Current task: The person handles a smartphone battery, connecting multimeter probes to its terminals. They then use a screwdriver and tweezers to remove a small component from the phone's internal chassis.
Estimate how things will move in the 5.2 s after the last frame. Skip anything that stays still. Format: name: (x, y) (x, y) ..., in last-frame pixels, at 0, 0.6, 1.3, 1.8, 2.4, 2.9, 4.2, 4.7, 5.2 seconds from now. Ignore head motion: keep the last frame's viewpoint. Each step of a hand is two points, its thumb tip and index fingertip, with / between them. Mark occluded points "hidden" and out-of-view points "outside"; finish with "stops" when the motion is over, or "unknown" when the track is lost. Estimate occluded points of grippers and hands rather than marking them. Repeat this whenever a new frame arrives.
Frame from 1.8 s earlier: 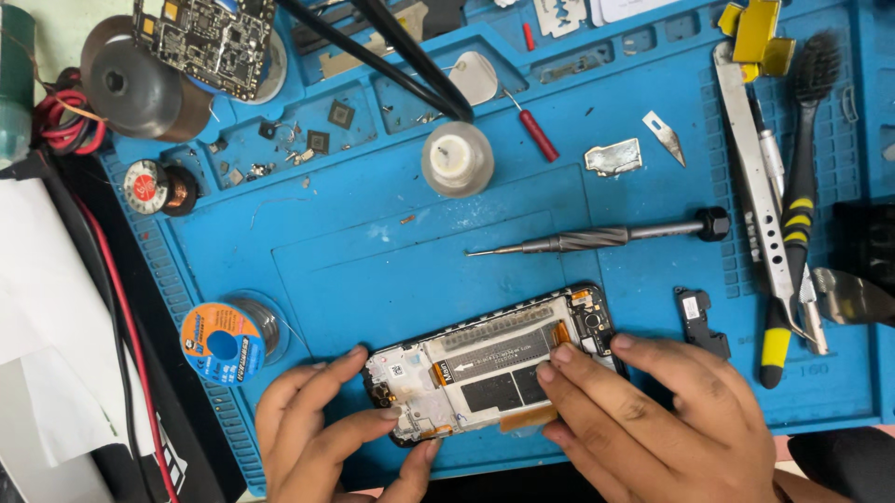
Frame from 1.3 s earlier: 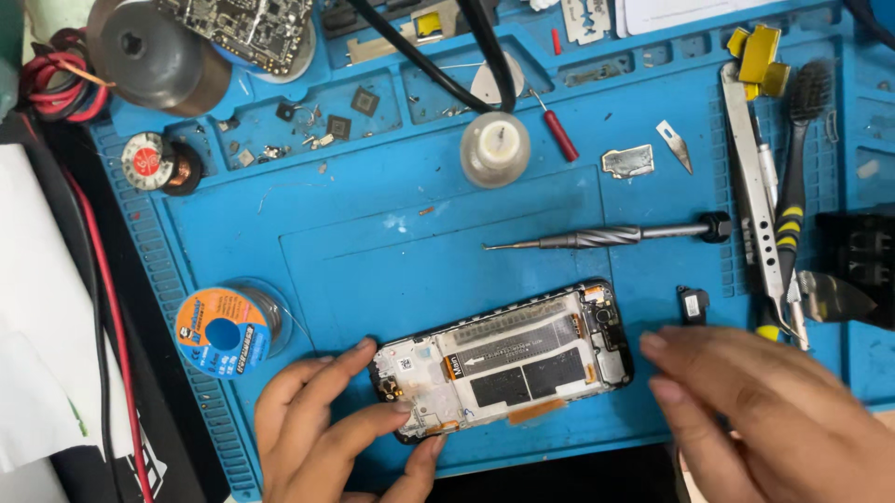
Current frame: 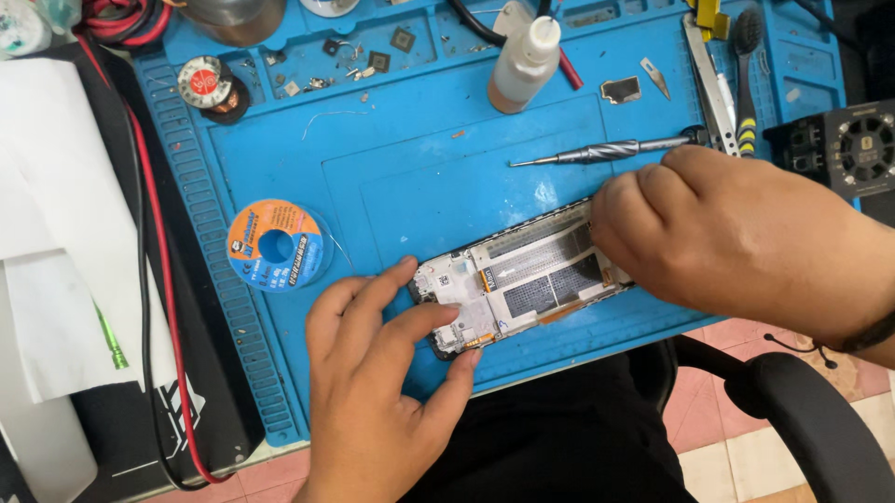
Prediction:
opened smartphone chassis: (529, 279) (531, 277) (519, 273) (516, 276) (511, 292) (507, 307) (508, 290) (505, 291) (541, 263)
left hand: (468, 356)/(445, 310) (468, 355)/(445, 310) (460, 352)/(423, 297) (449, 360)/(415, 312) (436, 378)/(400, 345) (434, 392)/(384, 374) (448, 368)/(412, 347) (453, 370)/(398, 330) (534, 284)/(503, 209)
right hand: (639, 216)/(657, 199) (633, 215)/(656, 197) (605, 205)/(609, 181) (614, 205)/(597, 190) (611, 235)/(597, 203) (614, 242)/(603, 215) (577, 325)/(628, 257) (604, 304)/(612, 264) (610, 276)/(627, 222)

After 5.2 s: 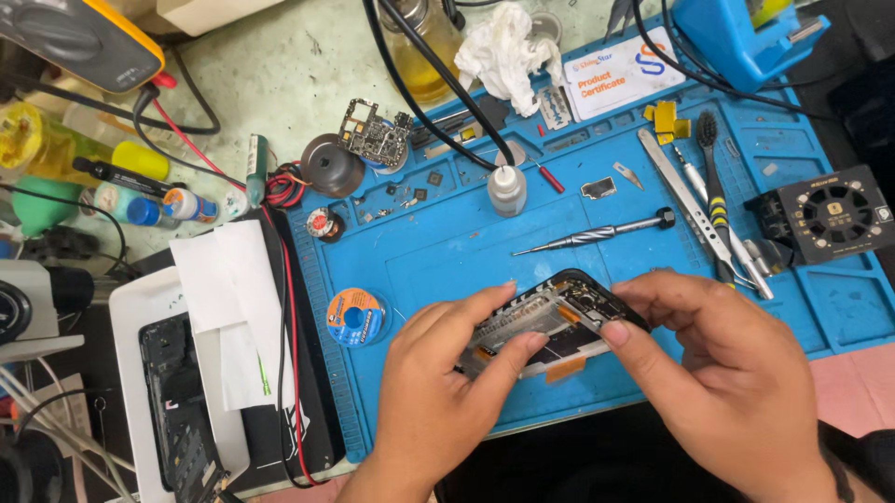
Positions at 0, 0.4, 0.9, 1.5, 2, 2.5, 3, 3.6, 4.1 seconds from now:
opened smartphone chassis: (545, 328) (548, 320) (550, 329) (548, 318) (538, 380) (539, 346) (558, 293) (558, 300) (554, 302)
left hand: (537, 345)/(508, 287) (534, 332)/(513, 295) (530, 340)/(513, 306) (523, 329)/(512, 299) (495, 385)/(484, 361) (499, 343)/(489, 306) (539, 287)/(531, 256) (538, 294)/(535, 264) (539, 300)/(538, 268)
right hand: (614, 339)/(623, 293) (587, 317)/(636, 279) (567, 322)/(636, 279) (559, 319)/(627, 278) (538, 386)/(625, 384) (560, 350)/(621, 336) (590, 289)/(619, 257) (573, 305)/(605, 265) (567, 293)/(608, 264)

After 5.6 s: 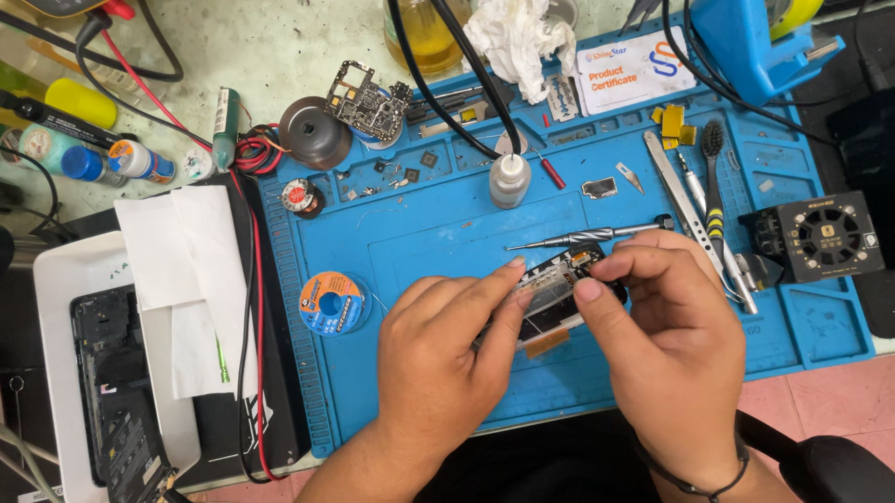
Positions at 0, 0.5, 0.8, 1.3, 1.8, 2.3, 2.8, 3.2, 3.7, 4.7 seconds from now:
opened smartphone chassis: (541, 302) (551, 305) (551, 305) (540, 300) (533, 300) (533, 306) (530, 306) (509, 304) (494, 336) (511, 311)
curved metal tweezers: (685, 207) (685, 207) (685, 207) (685, 207) (685, 207) (685, 207) (685, 207) (685, 207) (662, 185) (826, 260)
left hand: (524, 297)/(520, 264) (531, 305)/(529, 271) (528, 305)/(525, 271) (511, 300)/(504, 268) (503, 302)/(495, 269) (504, 305)/(500, 273) (501, 302)/(497, 270) (482, 295)/(475, 265) (485, 308)/(479, 276) (496, 286)/(490, 261)
right hand: (584, 293)/(603, 271) (592, 293)/(613, 277) (590, 298)/(616, 274) (560, 313)/(638, 273) (546, 298)/(620, 269) (551, 304)/(615, 278) (549, 303)/(609, 279) (643, 345)/(667, 317) (658, 261)/(665, 230) (836, 291)/(826, 248)

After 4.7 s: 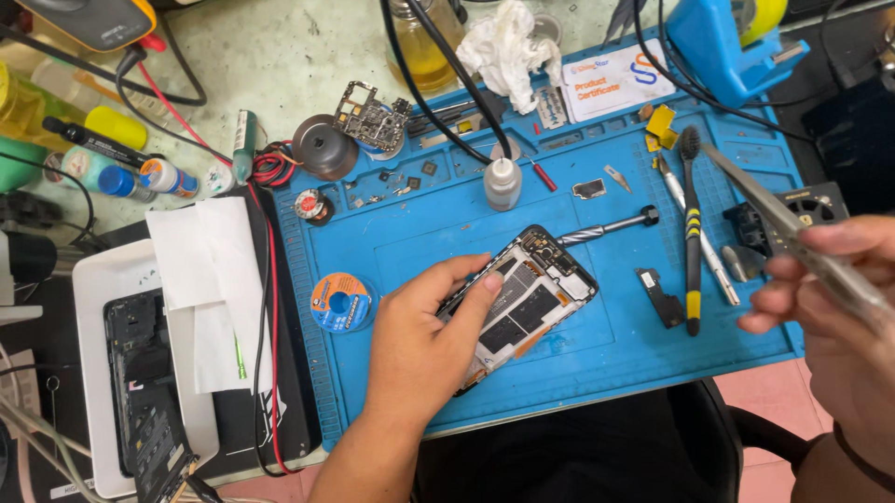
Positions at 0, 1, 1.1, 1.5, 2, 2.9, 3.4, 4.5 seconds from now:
curved metal tweezers: (811, 251) (736, 336) (727, 327) (642, 313) (632, 309) (611, 298) (609, 296) (615, 303)
left hand: (495, 283)/(490, 261) (502, 289)/(499, 265) (502, 289)/(499, 265) (503, 286)/(502, 266) (508, 290)/(505, 273) (504, 293)/(500, 274) (505, 290)/(501, 267) (502, 287)/(497, 266)
right hand: (824, 282)/(813, 241) (706, 337)/(717, 293) (697, 333)/(707, 286) (635, 326)/(634, 289) (637, 324)/(628, 286) (605, 312)/(599, 277) (607, 313)/(599, 275) (625, 325)/(608, 277)

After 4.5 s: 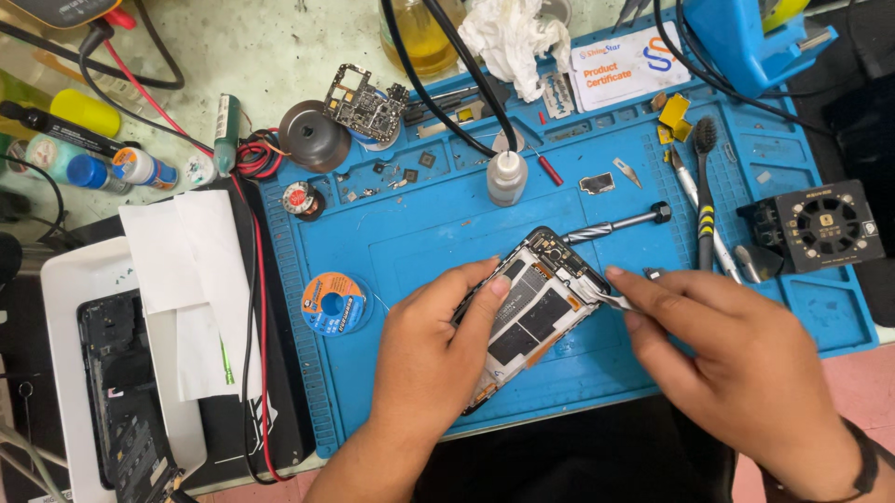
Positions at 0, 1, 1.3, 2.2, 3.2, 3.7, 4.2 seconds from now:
opened smartphone chassis: (520, 313) (520, 328) (519, 328) (523, 324) (517, 333) stops
curved metal tweezers: (622, 303) (642, 311) (639, 309) (638, 316) (662, 360) (631, 328) (630, 338)
left hand: (504, 287)/(498, 264) (509, 295)/(508, 278) (507, 293)/(505, 276) (509, 295)/(503, 275) (525, 297)/(508, 310) (531, 299)/(505, 310) (532, 304)/(509, 311)
right hand: (631, 325)/(614, 276) (649, 326)/(638, 298) (641, 321)/(636, 294) (640, 333)/(638, 305) (662, 370)/(653, 342) (626, 340)/(629, 303) (630, 354)/(626, 310)

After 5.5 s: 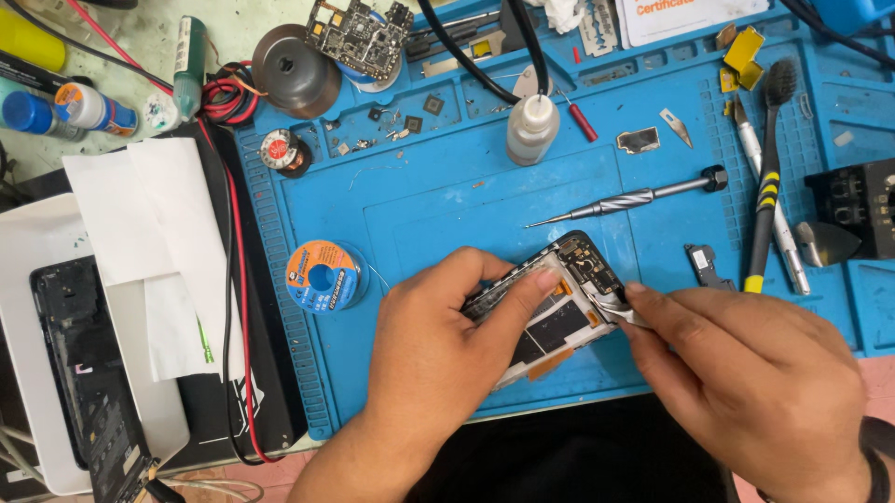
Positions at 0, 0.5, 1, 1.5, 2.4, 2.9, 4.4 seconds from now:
curved metal tweezers: (633, 317) (619, 313) (624, 312) (604, 313) (595, 321) stops
left hand: (549, 278)/(519, 294) (549, 269)/(508, 290) (552, 270)/(504, 299) (549, 269)/(503, 298) (552, 272)/(498, 309) stops
right hand: (633, 334)/(638, 290) (617, 319)/(630, 305) (615, 320)/(621, 297) (610, 309)/(624, 308) (628, 335)/(607, 293) (615, 333)/(604, 297) (612, 331)/(605, 301)

